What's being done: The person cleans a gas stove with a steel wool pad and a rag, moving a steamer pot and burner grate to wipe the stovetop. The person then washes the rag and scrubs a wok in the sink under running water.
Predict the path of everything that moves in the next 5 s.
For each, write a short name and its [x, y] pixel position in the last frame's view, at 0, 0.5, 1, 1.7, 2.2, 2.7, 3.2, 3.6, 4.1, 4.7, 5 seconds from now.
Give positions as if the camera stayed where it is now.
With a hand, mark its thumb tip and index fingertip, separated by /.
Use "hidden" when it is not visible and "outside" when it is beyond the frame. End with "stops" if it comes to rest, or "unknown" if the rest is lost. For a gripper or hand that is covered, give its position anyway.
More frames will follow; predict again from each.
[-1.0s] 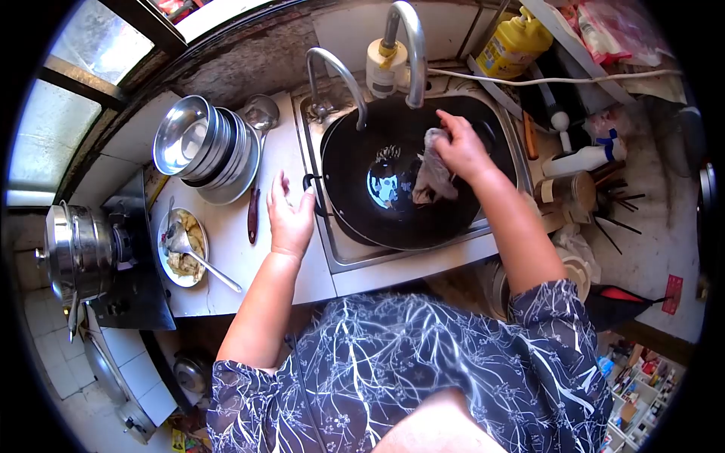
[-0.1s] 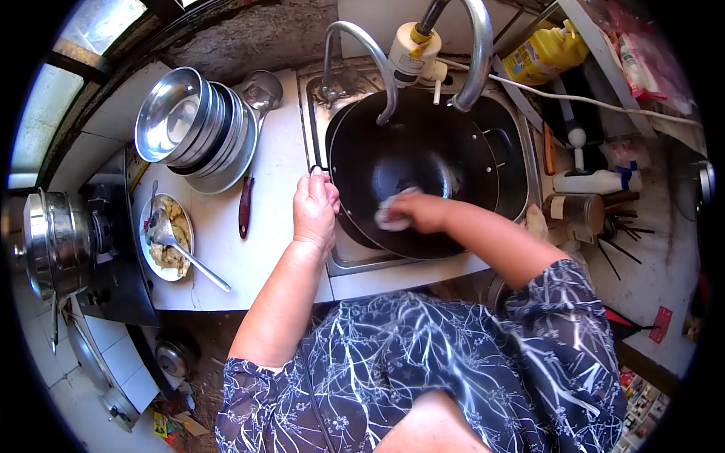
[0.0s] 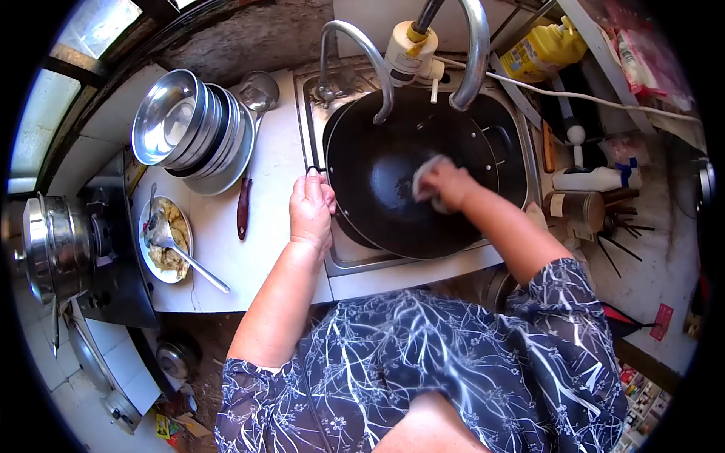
grayish cloth rag: [428, 181] [411, 163] [332, 142] [397, 253] [410, 108] [401, 227] [361, 192] [408, 169] [378, 146] [402, 207] [393, 133]
right hand: [434, 198]/[419, 189] [421, 157]/[417, 149] [337, 154]/[329, 138] [406, 251]/[399, 251] [418, 128]/[415, 125] [417, 227]/[404, 214] [378, 211]/[367, 196] [416, 191]/[407, 182] [387, 167]/[383, 158] [419, 220]/[406, 209] [391, 150]/[388, 135]

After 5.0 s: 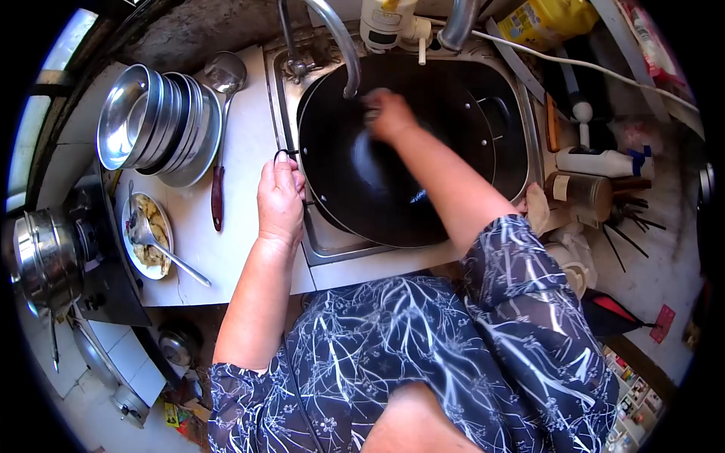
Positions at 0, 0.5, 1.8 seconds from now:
grayish cloth rag: [375, 104] [467, 183] hidden
black two-handled wok: [397, 152] [393, 152] [382, 157]
right hand: [373, 122]/[370, 106] [475, 198]/[472, 184] [427, 159]/[408, 144]

